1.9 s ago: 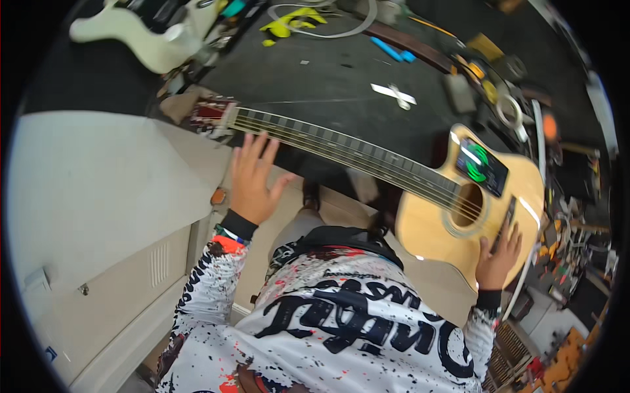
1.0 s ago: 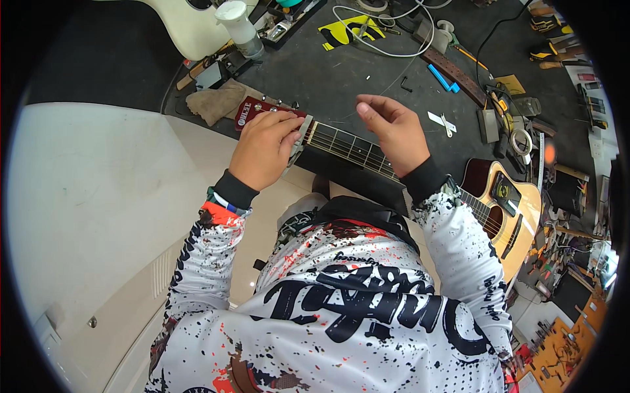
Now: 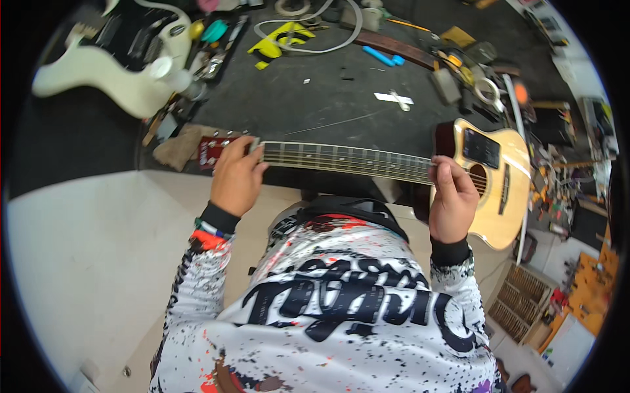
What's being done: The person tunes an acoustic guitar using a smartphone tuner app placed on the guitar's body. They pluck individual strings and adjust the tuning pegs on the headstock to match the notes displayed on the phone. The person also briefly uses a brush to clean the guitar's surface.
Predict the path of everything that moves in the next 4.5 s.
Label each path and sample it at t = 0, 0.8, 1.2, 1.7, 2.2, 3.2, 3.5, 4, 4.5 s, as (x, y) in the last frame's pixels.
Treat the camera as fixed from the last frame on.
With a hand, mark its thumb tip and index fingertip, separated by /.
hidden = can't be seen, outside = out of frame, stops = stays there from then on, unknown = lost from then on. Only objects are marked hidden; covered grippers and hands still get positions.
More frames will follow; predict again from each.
black bridge pin: (348, 80) (348, 80) (348, 80) (348, 80) (348, 80) (514, 142) (542, 162) (509, 185) (509, 184)
thin steel guitar string: (364, 160) (427, 172) (449, 175) (455, 174) (393, 163) (426, 171) (441, 173) stops
left hand: (261, 166)/(261, 148) (258, 163)/(246, 143) (443, 193)/(457, 171) (486, 195)/(491, 190) (487, 198)/(492, 188) (491, 195)/(498, 188) (493, 193)/(499, 189) (495, 186)/(499, 181) (498, 189)/(501, 183)
right hand: (442, 167)/(435, 160) (521, 208)/(516, 201) (506, 198)/(498, 197) (500, 195)/(492, 196) (466, 122)/(464, 117) (463, 80)/(457, 69) (539, 164)/(538, 160) (509, 188)/(507, 186) (508, 187)/(507, 186)

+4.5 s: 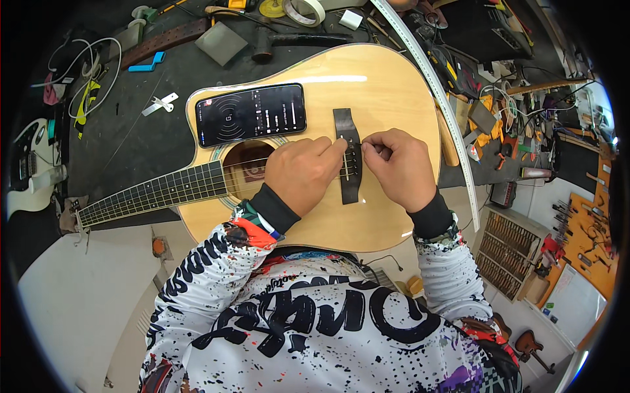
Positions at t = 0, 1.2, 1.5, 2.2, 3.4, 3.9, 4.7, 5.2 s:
thin steel guitar string: (197, 179) (211, 179) (215, 178) (215, 178) (199, 163) stops
thin steel guitar string: (125, 140) (125, 140) (125, 140) (125, 140) (125, 140) (125, 140) (125, 140) (117, 165)
left hand: (338, 160)/(341, 147) (333, 160)/(334, 156) (334, 160)/(334, 155) (337, 157)/(337, 154) (280, 191)/(278, 171) (167, 236)/(154, 225) (66, 222)/(64, 214) (76, 208)/(78, 202)
right hand: (367, 149)/(369, 146) (360, 150)/(360, 147) (371, 146)/(372, 144) (365, 143)/(370, 147) (361, 136)/(378, 136) (357, 139)/(378, 137) (143, 150)/(130, 131) (84, 189)/(83, 186)

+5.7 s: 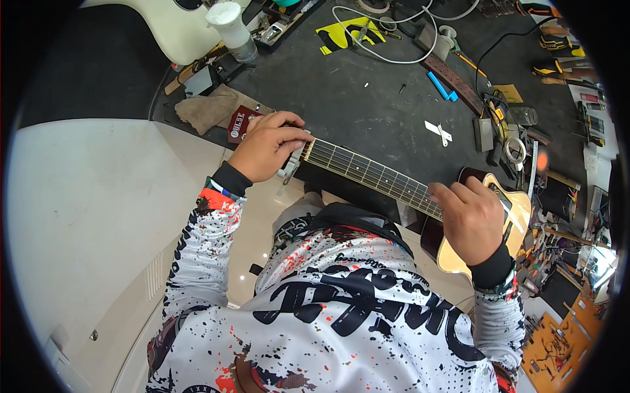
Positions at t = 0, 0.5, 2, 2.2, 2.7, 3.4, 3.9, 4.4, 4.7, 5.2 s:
black bridge pin: (402, 88) (402, 88) (402, 88) (402, 88) (485, 136) (564, 216) (523, 248) (508, 235) stops
thin steel guitar string: (394, 174) (410, 183) (424, 187) (408, 177) (405, 165) (426, 192) (446, 204) (442, 203) (441, 202) (436, 201)
left hand: (297, 143)/(306, 138) (285, 144)/(306, 138) (474, 237)/(488, 233) (481, 242)/(492, 237) (492, 250)/(493, 246) (493, 231)/(499, 228) (498, 237)/(500, 233) stops
right hand: (441, 202)/(440, 193) (477, 235)/(476, 217) (518, 221)/(524, 214) (463, 130)/(460, 123) (408, 84)/(408, 82) (560, 216)/(563, 213) (522, 250)/(522, 248) (509, 238)/(509, 235) (506, 240)/(505, 237) (505, 238)/(503, 236)

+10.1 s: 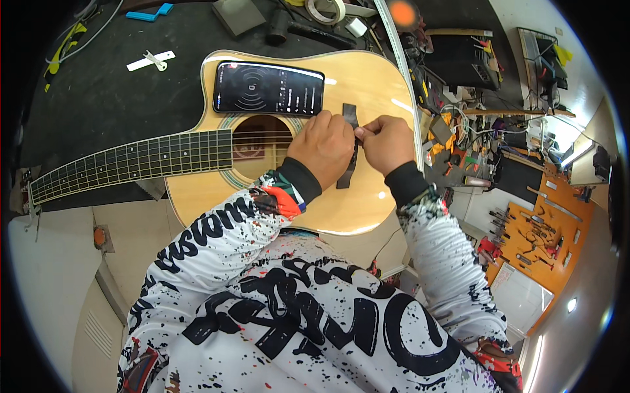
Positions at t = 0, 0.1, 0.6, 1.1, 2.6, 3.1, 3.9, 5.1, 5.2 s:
thin steel guitar string: (200, 140) (201, 139) (194, 129) (189, 134) (178, 145) (180, 145) (187, 138) stops
left hand: (340, 142)/(339, 141) (342, 142)/(340, 141) (333, 138)/(334, 138) (335, 139)/(336, 139) (323, 140)/(324, 138) (322, 141)/(324, 137) (32, 156)/(33, 157) (43, 166)/(39, 159) (42, 166)/(43, 161)
right hand: (358, 132)/(367, 138) (359, 132)/(367, 137) (355, 128)/(363, 134) (358, 130)/(362, 137) (354, 130)/(362, 137) (348, 128)/(360, 138) (391, 130)/(394, 136) (397, 134)/(399, 136) (395, 134)/(396, 135)

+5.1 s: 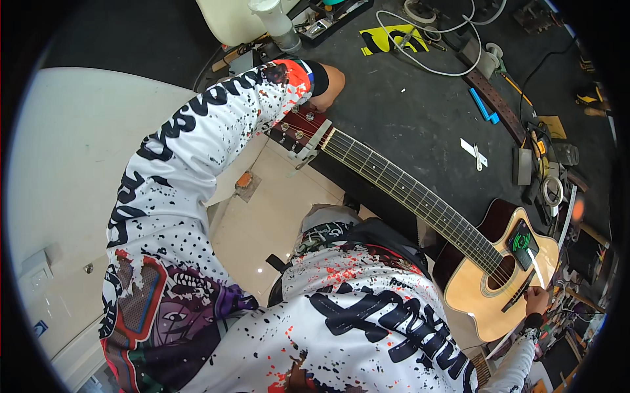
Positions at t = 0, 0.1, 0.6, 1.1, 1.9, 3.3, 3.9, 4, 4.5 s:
left hand: (320, 111)/(315, 99) (317, 110)/(319, 106) (302, 94)/(292, 86) (297, 98)/(301, 100) (316, 116)/(317, 118) (333, 138)/(344, 128) (494, 266)/(503, 261) (507, 279)/(512, 276) (515, 283)/(514, 283)

